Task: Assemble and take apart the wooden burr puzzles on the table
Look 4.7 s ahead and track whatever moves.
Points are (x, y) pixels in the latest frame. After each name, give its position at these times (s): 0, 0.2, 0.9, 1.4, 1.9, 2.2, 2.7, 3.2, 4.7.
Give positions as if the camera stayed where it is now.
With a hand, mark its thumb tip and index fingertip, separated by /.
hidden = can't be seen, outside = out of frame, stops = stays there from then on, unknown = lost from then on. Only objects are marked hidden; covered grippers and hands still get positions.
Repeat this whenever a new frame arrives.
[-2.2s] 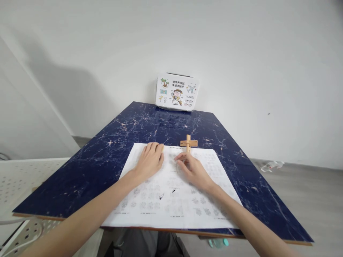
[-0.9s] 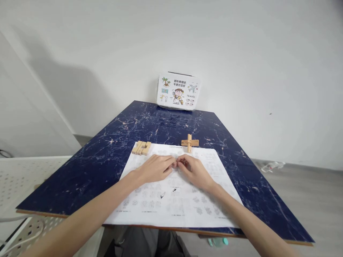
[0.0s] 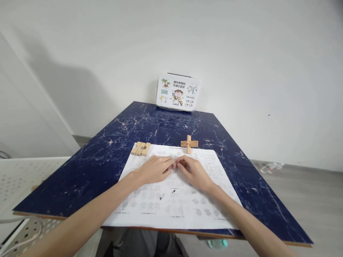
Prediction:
flat slotted wooden puzzle piece: (189, 143) (189, 143) (189, 143) (185, 151) (178, 157) (175, 159) (175, 160) (175, 161) (161, 152)
flat slotted wooden puzzle piece: (189, 143) (189, 143) (189, 142) (186, 151) (179, 153) (177, 155) (176, 156) (178, 156) (183, 153)
flat slotted wooden puzzle piece: (189, 146) (189, 146) (189, 146) (185, 150) (178, 154) (176, 155) (176, 157) (175, 156) (179, 152)
left hand: (170, 167)/(172, 170) (169, 167)/(172, 170) (169, 167)/(172, 170) (172, 160)/(171, 154) (172, 153)/(172, 156) (170, 155)/(169, 159) (175, 171)/(175, 150) (176, 169)/(176, 149) (164, 160)/(164, 138)
right hand: (180, 165)/(176, 166) (180, 164)/(177, 165) (191, 151)/(188, 143) (193, 149)/(192, 146) (183, 155)/(181, 156) (182, 158)/(180, 157) (182, 159)/(179, 156) (182, 161)/(184, 159) (188, 150)/(186, 156)

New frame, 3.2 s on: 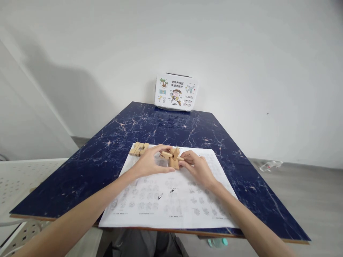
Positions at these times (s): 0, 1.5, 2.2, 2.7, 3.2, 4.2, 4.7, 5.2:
flat slotted wooden puzzle piece: (173, 161) (159, 152) (145, 152) stops
flat slotted wooden puzzle piece: (176, 156) (181, 153) (170, 159) (170, 157) (160, 151) (163, 153) (160, 156) (157, 160)
flat slotted wooden puzzle piece: (173, 156) (177, 152) (173, 159) (175, 156) (189, 149) (174, 155) (166, 155) (164, 154)
left hand: (174, 169)/(174, 149) (162, 160)/(162, 139) (173, 174)/(175, 146) (174, 170)/(173, 145) (165, 162)/(166, 140) (169, 159)/(166, 148) (169, 165)/(169, 148) (165, 162)/(171, 151)
right hand: (180, 161)/(182, 159) (186, 149)/(185, 156) (182, 155)/(180, 159) (183, 153)/(182, 157) (195, 147)/(192, 151) (177, 163)/(176, 155) (176, 167)/(167, 157) (177, 167)/(169, 157)

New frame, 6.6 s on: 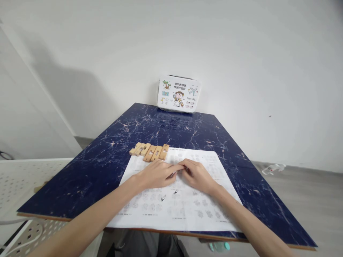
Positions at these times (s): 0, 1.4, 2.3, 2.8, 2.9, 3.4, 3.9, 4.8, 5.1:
flat slotted wooden puzzle piece: (149, 153) (149, 153) (149, 153) (149, 153) (149, 153) (149, 153) (149, 153) (158, 147) (153, 146)
flat slotted wooden puzzle piece: (156, 153) (156, 153) (156, 153) (156, 153) (156, 153) (156, 153) (156, 153) (165, 146) (160, 145)
flat slotted wooden puzzle piece: (164, 152) (164, 152) (164, 152) (164, 152) (164, 152) (164, 152) (164, 152) (172, 145) (166, 147)
notched wooden puzzle block: (133, 151) (133, 151) (133, 151) (134, 148) (134, 147) (135, 145) (178, 161) (173, 161) (173, 161)
notched wooden puzzle block: (138, 149) (138, 149) (138, 149) (139, 146) (139, 145) (138, 145) (181, 163) (178, 164) (178, 164)
notched wooden puzzle block: (145, 149) (145, 149) (145, 149) (146, 146) (145, 147) (142, 144) (192, 161) (190, 163) (189, 162)
left hand: (173, 173)/(182, 169) (174, 172)/(183, 171) (172, 169)/(181, 170) (149, 145)/(148, 143) (150, 148)/(147, 145) (141, 147)/(142, 140) (180, 167)/(189, 159) (173, 174)/(174, 150) (169, 172)/(168, 149)
right hand: (185, 170)/(177, 170) (186, 170)/(178, 171) (186, 170)/(179, 170) (186, 170)/(179, 174) (186, 170)/(179, 174) (186, 170)/(179, 173) (197, 157)/(192, 156) (179, 173)/(182, 158) (180, 173)/(180, 156)

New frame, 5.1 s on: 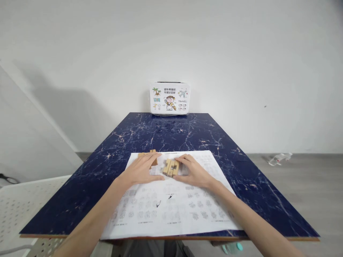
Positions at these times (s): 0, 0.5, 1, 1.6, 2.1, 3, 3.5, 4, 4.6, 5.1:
flat slotted wooden puzzle piece: (141, 156) (137, 162) stops
flat slotted wooden puzzle piece: (147, 154) (142, 160) stops
notched wooden puzzle block: (167, 167) (166, 167) (164, 161) (165, 162) (168, 166) (169, 184) (170, 180) (169, 165) (161, 154) (163, 156)
notched wooden puzzle block: (176, 168) (178, 163) (178, 159) (176, 161) (174, 166) (174, 185) (176, 179) (180, 166) stops
left hand: (163, 178)/(162, 155) (170, 178)/(171, 162) (170, 171)/(167, 152) (172, 172)/(169, 154) (173, 179)/(173, 156) (170, 200)/(179, 167) (171, 191)/(179, 165) (171, 172)/(171, 152) (167, 161)/(163, 146) (170, 165)/(164, 147)
right hand: (174, 178)/(173, 161) (176, 173)/(176, 157) (178, 169)/(178, 152) (178, 172)/(175, 153) (178, 179)/(170, 155) (181, 200)/(163, 174) (182, 195)/(166, 167) (182, 178)/(175, 155) (180, 170)/(175, 155) (176, 169)/(176, 167)

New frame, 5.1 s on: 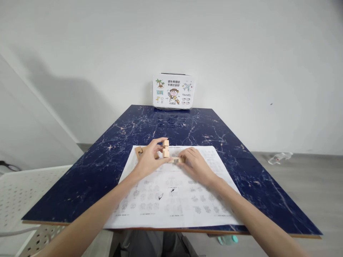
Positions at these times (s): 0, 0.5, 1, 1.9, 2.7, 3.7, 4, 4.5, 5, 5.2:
notched wooden puzzle block: (166, 148) (168, 151) (172, 163) (171, 166) stops
notched wooden puzzle block: (176, 160) (179, 149) (185, 145) (186, 144) (182, 159) (179, 150) (179, 149) (179, 155) (174, 158) (174, 159)
notched wooden puzzle block: (184, 158) (184, 158) (184, 158) (179, 155) (176, 159) (178, 152) (178, 152) (177, 158) (173, 163) (174, 164)
left hand: (172, 159)/(167, 139) (174, 161)/(169, 142) (177, 175)/(175, 160) (176, 159)/(175, 155) (174, 154)/(178, 156) (175, 159)/(174, 154) (175, 161)/(173, 155) (178, 172)/(173, 143) (179, 178)/(178, 156) (178, 179)/(178, 155)
right hand: (179, 162)/(179, 161) (183, 152)/(183, 152) (187, 147)/(187, 149) (190, 147)/(185, 149) (183, 154)/(180, 154) (182, 153)/(180, 154) (182, 152)/(179, 150) (183, 156)/(179, 159) (179, 159)/(178, 156) (179, 158)/(177, 155)

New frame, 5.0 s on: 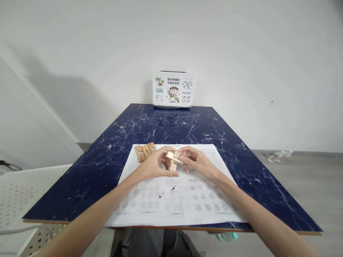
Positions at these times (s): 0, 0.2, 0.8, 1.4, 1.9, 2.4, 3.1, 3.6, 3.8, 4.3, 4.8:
notched wooden puzzle block: (171, 165) (171, 165) (171, 165) (178, 155) (178, 158) (176, 158) (173, 157) (175, 153) (188, 142) (206, 145) (206, 145)
notched wooden puzzle block: (174, 157) (174, 157) (160, 139) (166, 143) (172, 150) (174, 154) (173, 156) (175, 152) (188, 140) (206, 145) (206, 145)
notched wooden puzzle block: (174, 162) (174, 162) (161, 142) (167, 147) (172, 155) (174, 159) (174, 158) (176, 154) (188, 142) (206, 145) (206, 145)
left hand: (179, 177)/(178, 154) (179, 177)/(178, 154) (170, 149)/(160, 136) (175, 158)/(167, 137) (179, 166)/(174, 144) (180, 170)/(175, 148) (180, 171)/(176, 147) (180, 166)/(175, 143) (176, 157)/(171, 142) (176, 159)/(176, 157) (174, 165)/(176, 166)
right hand: (179, 157)/(178, 154) (180, 157)/(177, 154) (175, 164)/(176, 152) (181, 160)/(175, 149) (182, 159)/(174, 150) (179, 161)/(174, 153) (181, 155)/(183, 167) (182, 149)/(182, 164) (191, 142)/(190, 150) (191, 146)/(194, 150) (181, 152)/(185, 159)

